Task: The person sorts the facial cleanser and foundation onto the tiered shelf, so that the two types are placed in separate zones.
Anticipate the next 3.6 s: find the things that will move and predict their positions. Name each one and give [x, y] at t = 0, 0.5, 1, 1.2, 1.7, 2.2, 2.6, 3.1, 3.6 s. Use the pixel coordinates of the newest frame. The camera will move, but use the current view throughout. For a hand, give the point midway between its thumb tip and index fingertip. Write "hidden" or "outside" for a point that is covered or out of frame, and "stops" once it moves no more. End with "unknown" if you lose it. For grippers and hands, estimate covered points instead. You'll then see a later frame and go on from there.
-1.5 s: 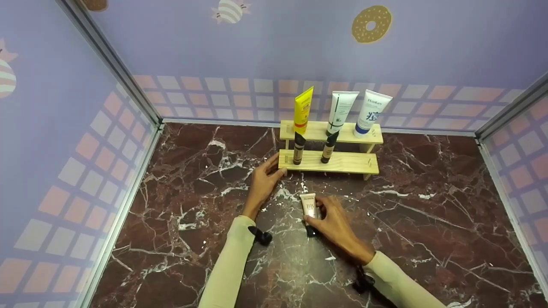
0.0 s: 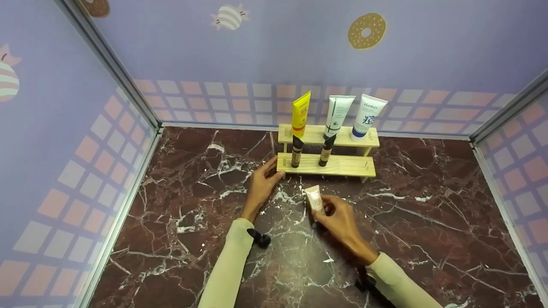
beige BB cream tube with black cap: [315, 204] [327, 197] [338, 193] [341, 193] [348, 185] [353, 176] [356, 169] [359, 161] [358, 155]
right hand: [314, 201] [325, 196] [335, 191] [338, 188] [347, 181] [351, 172] [353, 167] [356, 158] [356, 152]

